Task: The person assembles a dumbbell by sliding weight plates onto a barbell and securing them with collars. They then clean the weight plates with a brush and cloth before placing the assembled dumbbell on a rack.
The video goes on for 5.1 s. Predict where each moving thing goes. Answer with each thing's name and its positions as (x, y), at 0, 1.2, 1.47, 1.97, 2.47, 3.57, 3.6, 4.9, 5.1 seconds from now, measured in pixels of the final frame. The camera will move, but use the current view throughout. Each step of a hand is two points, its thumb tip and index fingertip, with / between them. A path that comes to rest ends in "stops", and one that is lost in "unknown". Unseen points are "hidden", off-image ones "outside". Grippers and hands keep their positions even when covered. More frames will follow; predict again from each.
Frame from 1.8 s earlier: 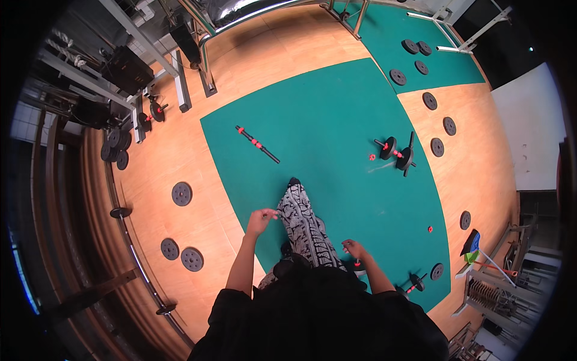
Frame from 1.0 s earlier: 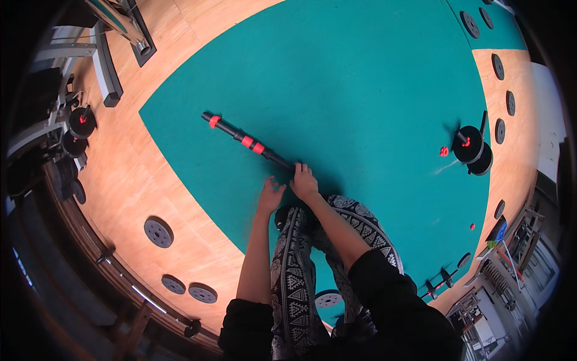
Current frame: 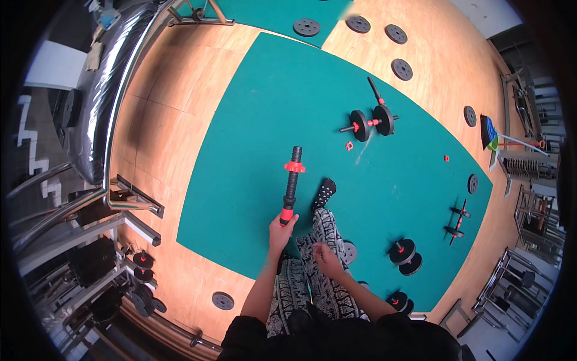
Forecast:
black dumbbell bar with red grip: (285, 219) (285, 164) (269, 182) (180, 243) (80, 177) (71, 77) (73, 77) (69, 89) (69, 89)
red star collar: (295, 167) (296, 140) (295, 142) (176, 181) (72, 125) (60, 68) (61, 70) (63, 84) (63, 84)
red star collar: (349, 145) (330, 164) (337, 178) (297, 152) (178, 120) hidden hidden hidden hidden
left hand: (295, 217)/(291, 221) (289, 172)/(284, 173) (280, 194)/(270, 196) (218, 231)/(212, 233) (117, 160)/(119, 165) (87, 114)/(76, 127) (89, 112)/(77, 123) (83, 119)/(77, 129) (86, 119)/(79, 131)
right hand: (315, 253)/(315, 245) (329, 171)/(326, 168) (335, 184)/(332, 178) (294, 143)/(287, 147) (171, 116)/(171, 118) (90, 74)/(98, 69) (90, 75)/(99, 69) (87, 108)/(84, 110) (90, 109)/(87, 113)

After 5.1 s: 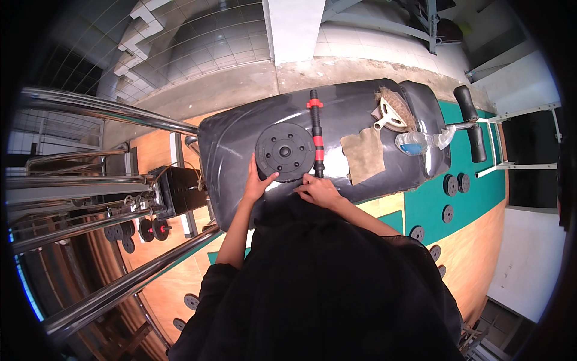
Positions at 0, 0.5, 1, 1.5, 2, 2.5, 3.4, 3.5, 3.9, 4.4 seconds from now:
black dumbbell bar with red grip: (318, 148) (318, 148) (318, 148) (318, 148) (318, 148) (276, 149) (318, 159) (322, 166) (338, 187) (357, 183)
red star collar: (315, 104) (315, 104) (315, 104) (315, 104) (315, 104) (276, 104) (372, 138) (379, 143) (379, 153) (400, 155)
red star collar: hidden hidden hidden hidden (283, 142) hidden hidden hidden (377, 176) (377, 174)
stack of black weight plates: (285, 152) (284, 151) (277, 148) (286, 150) (251, 146) (241, 146) (243, 141) stops
left hand: (279, 174)/(251, 151) (278, 170)/(259, 153) (270, 162)/(250, 147) (279, 167)/(260, 154) (244, 164)/(228, 153) (236, 160)/(218, 151) (326, 161)/(320, 151) (330, 167)/(324, 162) (331, 175)/(326, 184) (346, 180)/(335, 188)
right hand: (301, 195)/(293, 187) (295, 165)/(313, 137) (299, 158)/(311, 139) (305, 154)/(317, 139) (272, 149)/(282, 135) (272, 151)/(286, 143) (359, 142)/(370, 140) (367, 146)/(368, 141) (378, 160)/(384, 146) (380, 158)/(381, 142)

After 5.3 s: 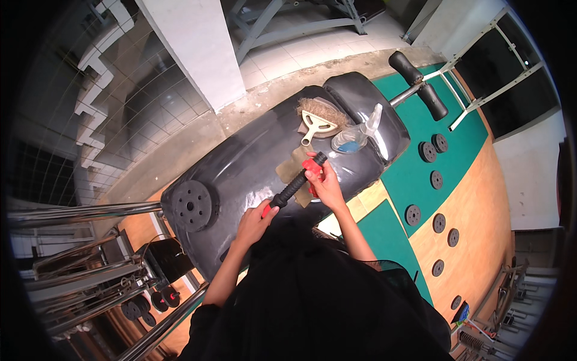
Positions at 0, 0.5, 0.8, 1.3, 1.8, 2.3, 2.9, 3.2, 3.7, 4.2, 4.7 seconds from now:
red star collar: (312, 167) (315, 170) (317, 169) (322, 173) (319, 170) (323, 174) (325, 168) (323, 175) (321, 182) (316, 182) (317, 184)
red star collar: (314, 190) (320, 190) (318, 191) (325, 188) (330, 192) (326, 196) (323, 191) (323, 195) (330, 202) (335, 198) (336, 193)
left hand: (277, 207)/(274, 206) (279, 211)/(274, 207) (278, 211)/(272, 206) (282, 214)/(275, 209) (281, 213)/(276, 209) (282, 215)/(276, 210) (280, 212)/(276, 218) (281, 218)/(277, 223) (275, 222)/(269, 224) (271, 219)/(262, 216) (270, 220)/(261, 216)
right hand: (304, 171)/(309, 155) (314, 174)/(320, 156) (312, 168)/(315, 153) (321, 168)/(326, 153) (324, 174)/(327, 155) (317, 183)/(320, 163) (315, 171)/(326, 152) (315, 178)/(317, 164) (313, 192)/(310, 179) (315, 185)/(311, 181) (318, 177)/(311, 183)

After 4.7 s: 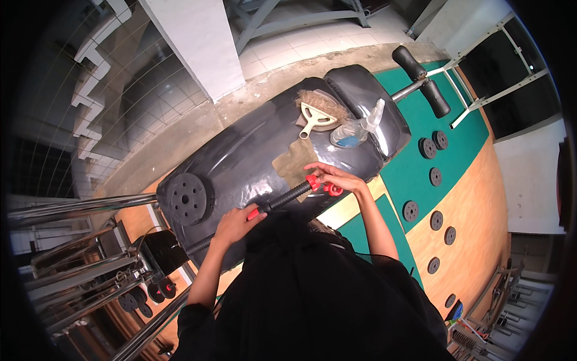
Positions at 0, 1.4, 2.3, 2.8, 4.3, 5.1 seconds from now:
black dumbbell bar with red grip: (249, 217) (236, 228) (242, 222) (240, 223) (237, 173) (299, 237)
red star collar: (313, 182) (304, 184) (314, 179) (314, 186) hidden (340, 254)
red star collar: (333, 189) (332, 192) (335, 185) (338, 178) (329, 149) (327, 149)
left hand: (265, 215)/(256, 210) (248, 210)/(250, 231) (256, 203)/(254, 222) (257, 206)/(253, 223) (244, 165)/(242, 165) (312, 244)/(310, 236)
right hand: (315, 172)/(307, 177) (309, 184)/(299, 177) (314, 186)/(305, 177) (314, 166)/(309, 172) (325, 164)/(318, 152) (329, 304)/(338, 300)

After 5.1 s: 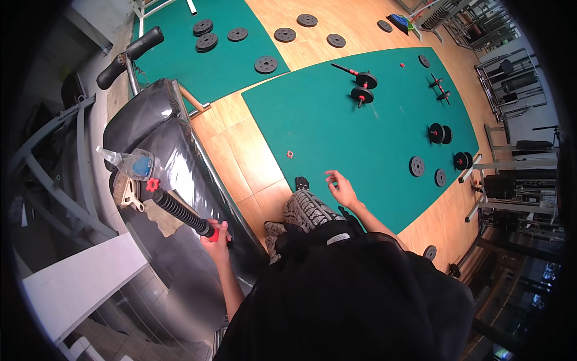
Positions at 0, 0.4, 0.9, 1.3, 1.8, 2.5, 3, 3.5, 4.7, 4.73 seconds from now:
black dumbbell bar with red grip: (215, 235) (282, 193) (277, 185) (285, 184) (252, 223) (192, 259) (179, 259) (165, 259) (156, 267) (156, 268)
red star collar: (289, 154) (289, 154) (289, 158) (292, 171) (264, 169) (172, 178) (167, 180) (154, 191) stops
cream hand brush: (126, 191) (126, 191) (126, 191) (126, 191) (126, 191) (126, 191) (126, 191) (126, 192) (87, 243) (90, 252)
left hand: (224, 220)/(217, 222) (287, 182)/(284, 187) (277, 179)/(275, 181) (286, 178)/(283, 179) (251, 213)/(248, 217) (185, 259)/(185, 257) (173, 259)/(173, 258) (161, 266)/(157, 257) (151, 290)/(148, 263) (151, 291)/(148, 264)
right hand: (330, 184)/(327, 173) (323, 191)/(322, 182) (293, 165)/(288, 161) (294, 176)/(291, 171) (268, 176)/(261, 166) (179, 181)/(165, 170) (179, 182)/(167, 172) (148, 196)/(143, 201) (80, 232)/(80, 229) (87, 240)/(86, 238)

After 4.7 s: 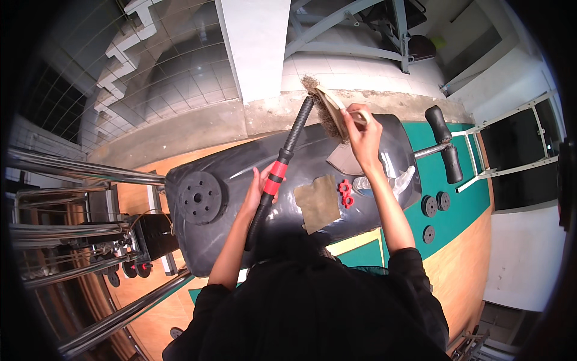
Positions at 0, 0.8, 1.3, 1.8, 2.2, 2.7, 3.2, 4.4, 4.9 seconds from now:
black dumbbell bar with red grip: (275, 178) (245, 130) (228, 126) (245, 128) (258, 167) (256, 191) (252, 199) (280, 185) (286, 197)
cream hand brush: (330, 110) (264, 174) (278, 213) (274, 203) (317, 121) (353, 120) (352, 150) (355, 156) (355, 156)
clear spray bottle with blue liquid: (379, 185) (379, 185) (379, 185) (379, 185) (379, 185) (379, 185) (379, 185) (360, 207) (340, 209)
left hand: (250, 164)/(277, 160) (228, 136)/(250, 122) (230, 128)/(229, 114) (247, 137)/(245, 125) (257, 173)/(257, 157) (259, 198)/(258, 180) (254, 205)/(252, 190) (282, 190)/(277, 172) (288, 203)/(287, 184)
right hand: (343, 113)/(347, 112) (306, 196)/(295, 194) (318, 204)/(314, 206) (309, 207)/(304, 207) (339, 125)/(336, 125) (350, 135)/(347, 134) (339, 167)/(337, 159) (353, 190)/(349, 184) (331, 191)/(327, 189)

